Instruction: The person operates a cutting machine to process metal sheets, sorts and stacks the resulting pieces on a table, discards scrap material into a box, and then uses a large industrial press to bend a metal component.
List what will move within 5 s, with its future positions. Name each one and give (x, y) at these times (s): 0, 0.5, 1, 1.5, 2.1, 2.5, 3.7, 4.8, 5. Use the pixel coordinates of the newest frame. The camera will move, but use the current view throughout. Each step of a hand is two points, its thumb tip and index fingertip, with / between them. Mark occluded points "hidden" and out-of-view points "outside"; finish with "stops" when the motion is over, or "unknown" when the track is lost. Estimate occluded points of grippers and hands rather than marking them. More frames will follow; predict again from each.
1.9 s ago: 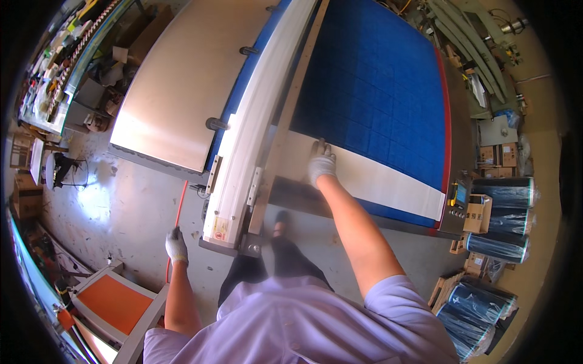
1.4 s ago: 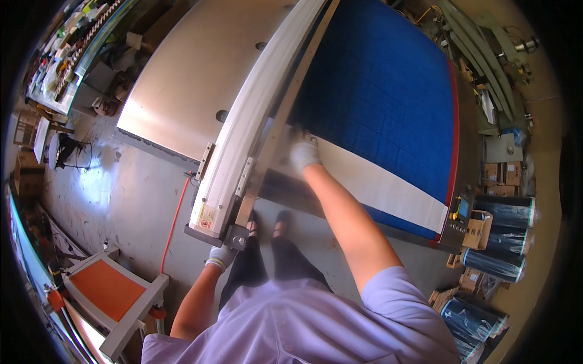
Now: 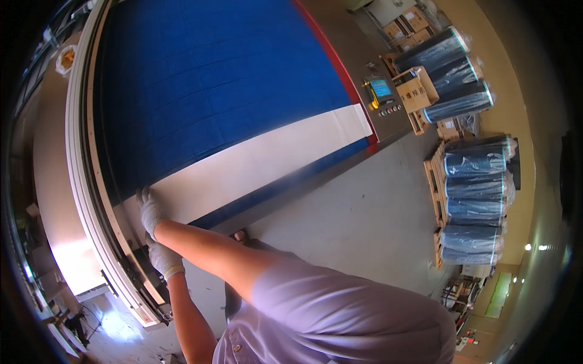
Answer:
stack of cut gray sheets: (255, 164) (255, 164) (255, 164) (255, 164) (255, 164) (326, 119) (295, 141) (207, 165) (191, 171)
yellow utility knife: (372, 96) (372, 96) (372, 96) (365, 121) (352, 161) (356, 156) (312, 178) (205, 236) (185, 242)
narrow white offcut strip: (363, 120) (363, 120) (365, 117) (354, 115) (365, 85) stops
left hand: (163, 238)/(150, 236) (159, 236)/(152, 234) (205, 164)/(201, 159) (373, 100)/(359, 84) (353, 166)/(348, 168) (356, 162)/(349, 163) (314, 185)/(308, 188) (213, 235)/(213, 235) (192, 241)/(194, 240)
right hand: (146, 213)/(140, 195) (145, 215)/(137, 195) (359, 132)/(368, 125) (352, 135)/(354, 133) (361, 105)/(362, 95) (350, 130)/(340, 133) (298, 146)/(290, 147) (184, 190)/(180, 195) (169, 199)/(166, 201)

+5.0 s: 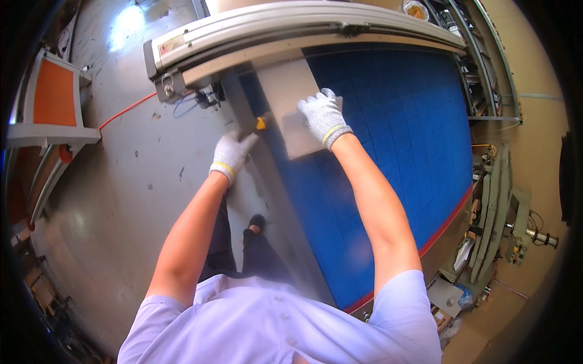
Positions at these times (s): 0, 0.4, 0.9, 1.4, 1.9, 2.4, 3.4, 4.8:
stack of cut gray sheets: (304, 136) (300, 125) (297, 125) (289, 123) (345, 240) (346, 271) (355, 299) outside
yellow utility knife: (255, 127) (247, 100) (239, 120) (241, 123) (347, 229) (369, 294) (377, 315) (385, 299)
narrow white offcut strip: (392, 292) (392, 292) (392, 292) (392, 292) (392, 292) (392, 292) (374, 325) outside
left hand: (256, 136)/(250, 138) (249, 113)/(243, 119) (241, 136)/(237, 142) (235, 139)/(233, 133) (330, 226)/(333, 226) (362, 293)/(360, 286) (372, 313)/(368, 309) outside
right hand: (307, 114)/(301, 111) (303, 110)/(296, 99) (303, 118)/(295, 104) (298, 107)/(296, 102) (349, 267)/(348, 256) (373, 293)/(388, 295) (363, 326)/(365, 323) outside

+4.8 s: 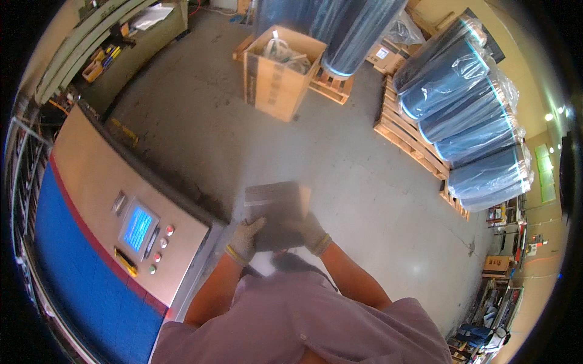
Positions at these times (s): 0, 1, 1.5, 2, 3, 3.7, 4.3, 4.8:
stack of cut gray sheets: (275, 215) (254, 69) (232, 138) (181, 236) (157, 260) outside outside outside
narrow white offcut strip: (304, 199) (313, 50) hidden hidden hidden hidden hidden hidden
left hand: (260, 217)/(266, 209) (251, 69)/(252, 74) (231, 144)/(229, 147) (187, 248)/(174, 251) (167, 289)/(163, 280) outside outside outside
right hand: (284, 220)/(282, 215) (319, 54)/(315, 58) (233, 122)/(228, 129) (181, 229)/(169, 226) (165, 255)/(159, 254) outside outside outside

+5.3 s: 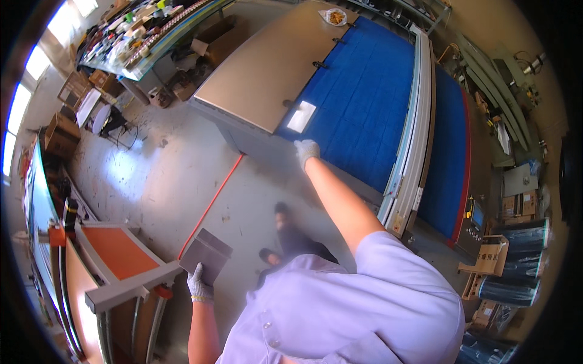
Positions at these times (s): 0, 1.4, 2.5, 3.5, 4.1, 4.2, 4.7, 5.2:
stack of cut gray sheets: (206, 256) (304, 162) (458, 320) (501, 259) (510, 245) (510, 245) (511, 248) (503, 254)
white offcut with handwriting: (302, 116) (344, 208) (452, 356) (483, 296) (489, 267) (487, 265) (492, 260) (483, 260)
left hand: (199, 267)/(195, 260) (289, 153)/(297, 150) (462, 315)/(461, 312) (502, 256)/(501, 255) (511, 244)/(509, 243) (511, 244)/(509, 243) (514, 247)/(511, 246) (506, 253)/(502, 252)
right hand: (290, 144)/(294, 146) (355, 228)/(360, 232) outside/(449, 363) (487, 301)/(485, 301) (492, 273)/(491, 272) (488, 271)/(488, 270) (481, 280)/(480, 280) (480, 262)/(478, 266)

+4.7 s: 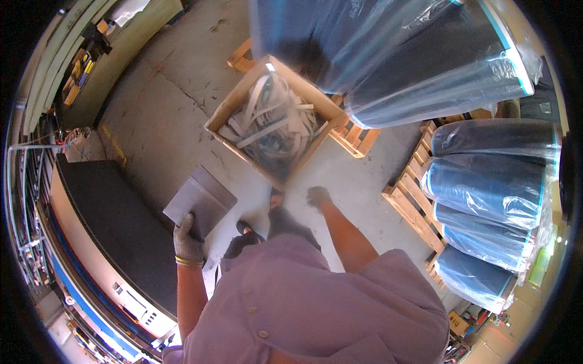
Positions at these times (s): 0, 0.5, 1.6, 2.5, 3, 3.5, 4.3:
stack of cut gray sheets: (200, 202) (223, 208) (245, 158) hidden hidden hidden (260, 139)
white offcut with handwriting: (296, 120) (294, 123) (313, 109) (317, 142) (301, 146) hidden hidden
left hand: (187, 217)/(192, 207) (213, 217)/(216, 212) (232, 165)/(227, 157) (263, 146)/(261, 146) (236, 119)/(237, 114) (246, 129)/(250, 124) (254, 138)/(256, 129)
right hand: (305, 195)/(307, 196) (295, 132)/(304, 135) (316, 118)/(316, 121) (310, 166)/(306, 168) (291, 164)/(296, 162) (303, 142)/(303, 138) (300, 216)/(304, 211)

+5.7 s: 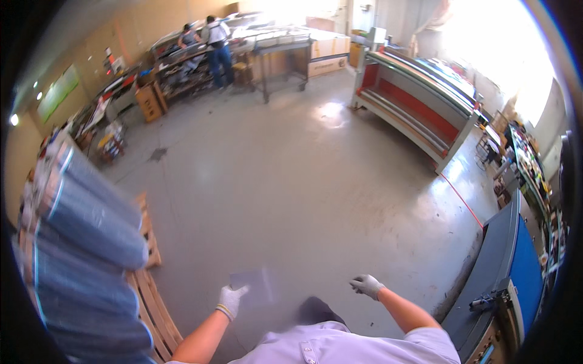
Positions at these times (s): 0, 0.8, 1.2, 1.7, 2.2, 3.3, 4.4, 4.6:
stack of cut gray sheets: (252, 287) (243, 188) (298, 95) (279, 90) (315, 60) (367, 42) (413, 58) (414, 60)
left hand: (247, 287)/(245, 284) (244, 183)/(240, 184) (298, 93)/(295, 95) (279, 88)/(277, 89) (310, 58)/(309, 58) (366, 41)/(367, 43) (413, 58)/(415, 59) (414, 58)/(416, 60)
right hand: (350, 283)/(351, 284) (343, 140)/(344, 145) (360, 164)/(361, 170) (346, 89)/(349, 92) (348, 97)/(347, 100) (370, 42)/(371, 44) (413, 59)/(415, 59) (413, 60)/(415, 61)

